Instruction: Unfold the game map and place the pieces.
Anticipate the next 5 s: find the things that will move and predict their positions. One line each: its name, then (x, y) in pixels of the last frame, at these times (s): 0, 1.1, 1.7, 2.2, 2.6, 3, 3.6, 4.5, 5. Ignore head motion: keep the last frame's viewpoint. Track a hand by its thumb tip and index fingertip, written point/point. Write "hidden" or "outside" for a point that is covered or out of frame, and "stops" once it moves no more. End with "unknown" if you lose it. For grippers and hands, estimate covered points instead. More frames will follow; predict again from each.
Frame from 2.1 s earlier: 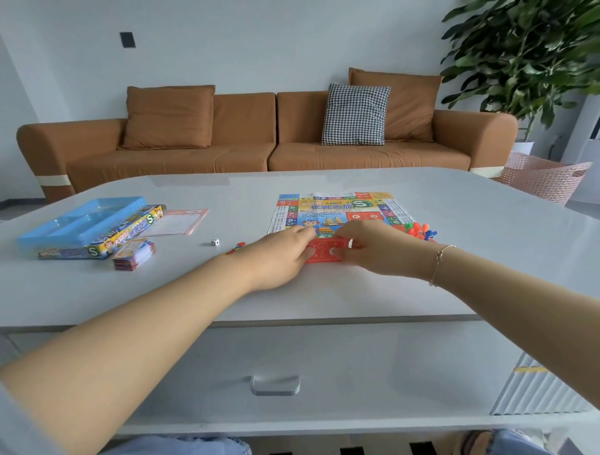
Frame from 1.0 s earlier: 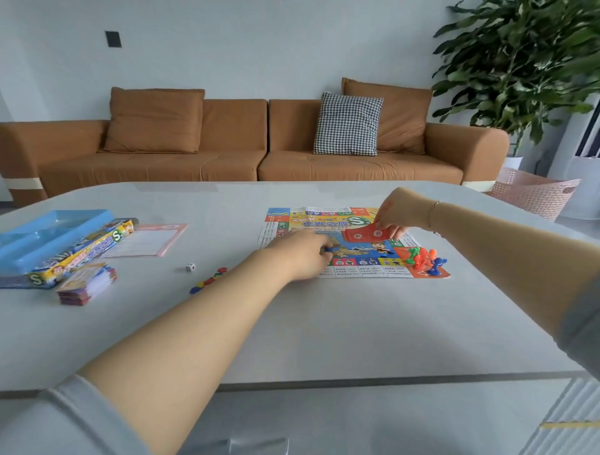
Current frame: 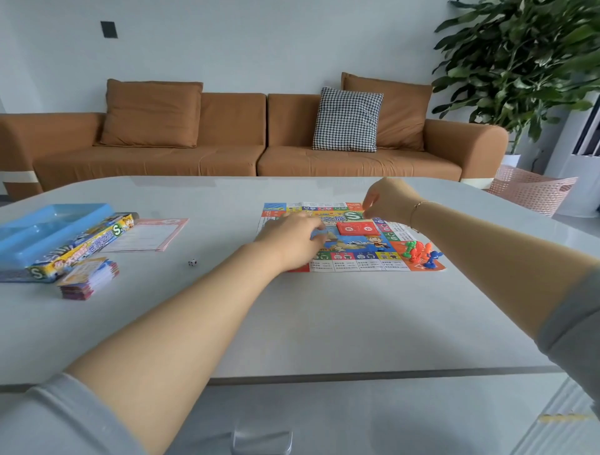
small white die: (192, 263) hidden (337, 237) (333, 239) stops
left hand: (324, 232)/(323, 225) (261, 226)/(272, 224) (329, 239)/(342, 234) (255, 240)/(264, 233) (186, 268)/(211, 258) (193, 283)/(226, 273) (201, 270)/(236, 264) (177, 273)/(218, 271) (179, 276)/(220, 276)
right hand: (365, 213)/(365, 210) (333, 214)/(328, 220) (373, 212)/(361, 213) (319, 243)/(310, 246) (256, 269)/(240, 257) (254, 282)/(237, 278) (297, 291)/(280, 282) (289, 283)/(274, 286) (253, 287)/(251, 289)

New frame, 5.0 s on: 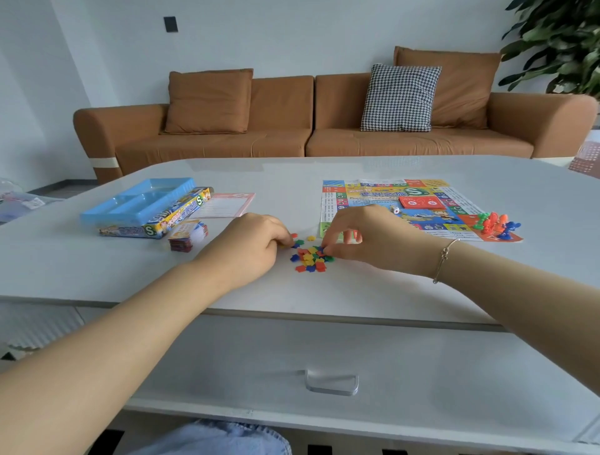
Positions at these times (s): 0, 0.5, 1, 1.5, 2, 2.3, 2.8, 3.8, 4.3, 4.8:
small blue token: (341, 247) (341, 247) (341, 247) (341, 247) (330, 245) (329, 245) (287, 245) (279, 231) hidden hidden
small blue token: hidden (345, 248) (345, 248) (345, 248) (345, 248) (345, 248) (302, 246) (293, 237) hidden hidden
left hand: (260, 236)/(292, 239) (253, 229)/(287, 227) (275, 245)/(316, 248) (278, 239)/(321, 236) (264, 233)/(304, 235) (260, 235)/(295, 233) (249, 228)/(272, 227) (257, 223)/(293, 229) (254, 219)/(283, 211) (265, 225)/(278, 235)
right hand: (325, 248)/(322, 250) (342, 236)/(319, 236) (371, 227)/(338, 235) (375, 225)/(339, 235) (374, 233)/(333, 244) (371, 233)/(332, 245) (323, 232)/(290, 246) (333, 219)/(298, 227) (345, 214)/(308, 219) (349, 227)/(307, 241)

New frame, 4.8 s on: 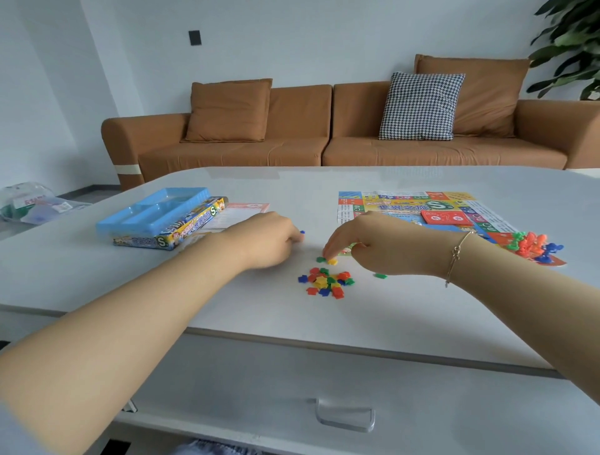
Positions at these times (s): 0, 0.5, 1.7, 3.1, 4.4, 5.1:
small blue token: (303, 279) (303, 279) (289, 280) hidden hidden hidden
small blue token: (324, 292) (324, 292) (324, 292) (324, 300) (275, 291) (275, 291)
left hand: (277, 238)/(291, 249) (293, 218)/(308, 222) (268, 266)/(294, 278) (284, 293)/(324, 298) (254, 282)/(297, 273) (248, 279)/(293, 275)
right hand: (366, 244)/(321, 258) (382, 233)/(345, 244) (378, 266)/(354, 282) (394, 273)/(331, 279) (402, 261)/(361, 281) (398, 266)/(357, 277)

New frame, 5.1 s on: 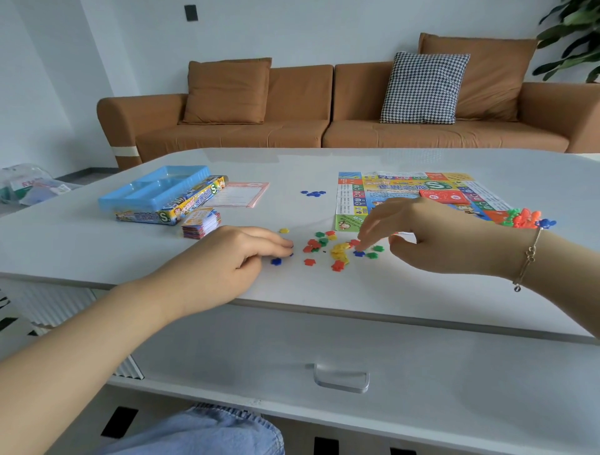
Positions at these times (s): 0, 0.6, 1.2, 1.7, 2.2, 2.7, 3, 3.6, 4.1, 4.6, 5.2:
small green token: (378, 249) (378, 249) (378, 249) (378, 249) (378, 249) (378, 249) (378, 249) (387, 251) (411, 257) stops
small blue token: (359, 253) (285, 261) hidden hidden hidden hidden hidden hidden hidden hidden hidden
small yellow token: (283, 231) (283, 231) (283, 231) (283, 231) (283, 231) (283, 231) (283, 231) (292, 241) (298, 248) hidden hidden
left hand: (249, 251)/(293, 248) (232, 240)/(266, 243) (271, 269)/(290, 245) (302, 240)/(310, 235) (303, 193)/(291, 211) (309, 193)/(300, 208) (301, 186)/(300, 201) (273, 228)/(298, 238) (286, 228)/(314, 236) (283, 236)/(314, 247) (270, 233)/(299, 242)
right hand: (394, 239)/(354, 249) (335, 249)/(284, 258) (351, 228)/(310, 238) (368, 220)/(328, 226) (388, 219)/(350, 225) (388, 220)/(356, 228) (389, 221)/(361, 228) (415, 240)/(380, 256) (420, 248)/(372, 253) (408, 242)/(370, 240) (411, 241)/(376, 247)

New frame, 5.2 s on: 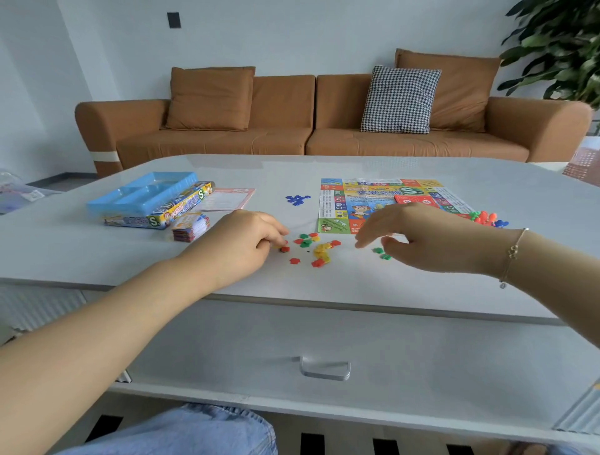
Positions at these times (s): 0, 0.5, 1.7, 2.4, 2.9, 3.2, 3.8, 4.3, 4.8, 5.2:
small green token: hidden hidden hidden (297, 274) (297, 274) (297, 274) (307, 275) (331, 278) (366, 263) (404, 254)
small green token: hidden hidden hidden hidden (337, 264) (357, 260) (366, 258) (375, 254) (375, 254) hidden
left hand: (258, 235)/(285, 243) (257, 243)/(292, 244) (259, 246)/(285, 254) (269, 254)/(300, 262) (262, 246)/(300, 249) (242, 262)/(285, 268) (259, 272)/(301, 276) (278, 273)/(326, 282) (316, 261)/(360, 266) (371, 243)/(403, 250)
right hand: (385, 240)/(354, 246) (335, 238)/(304, 240) (365, 259)/(323, 260) (361, 260)/(319, 261) (374, 254)/(343, 265) (392, 253)/(363, 262) (398, 253)/(371, 259) (401, 249)/(373, 256) (429, 247)/(389, 254) (444, 233)/(416, 244)

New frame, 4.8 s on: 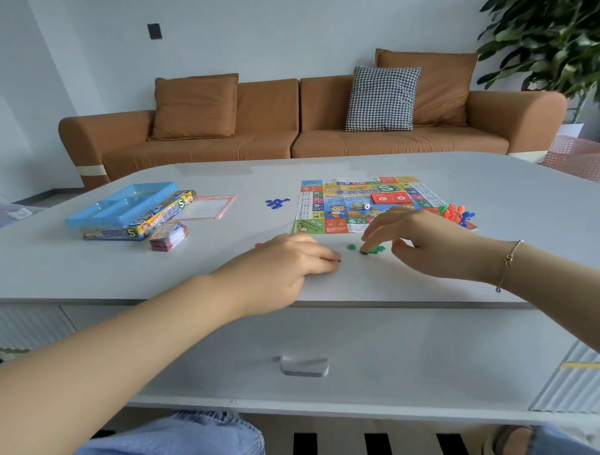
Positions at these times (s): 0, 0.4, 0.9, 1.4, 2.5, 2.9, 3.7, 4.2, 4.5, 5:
small green token: (338, 261) (376, 250) hidden hidden hidden hidden hidden hidden hidden hidden
small green token: hidden hidden hidden hidden (273, 233) (265, 231) (299, 237) (358, 245) hidden hidden
left hand: (288, 262)/(332, 263) (343, 241)/(375, 246) (341, 227)/(361, 233) (326, 224)/(355, 230) (245, 224)/(272, 227) (234, 226)/(262, 229) (262, 225)/(298, 234) (321, 228)/(358, 240) (328, 227)/(353, 235) (256, 236)/(280, 243)
right hand: (398, 242)/(360, 251) (412, 227)/(386, 240) (406, 235)/(382, 244) (405, 232)/(368, 234) (350, 231)/(309, 227) (329, 234)/(282, 234) (380, 218)/(338, 223) (423, 220)/(387, 231) (416, 236)/(389, 240) (349, 239)/(312, 240)

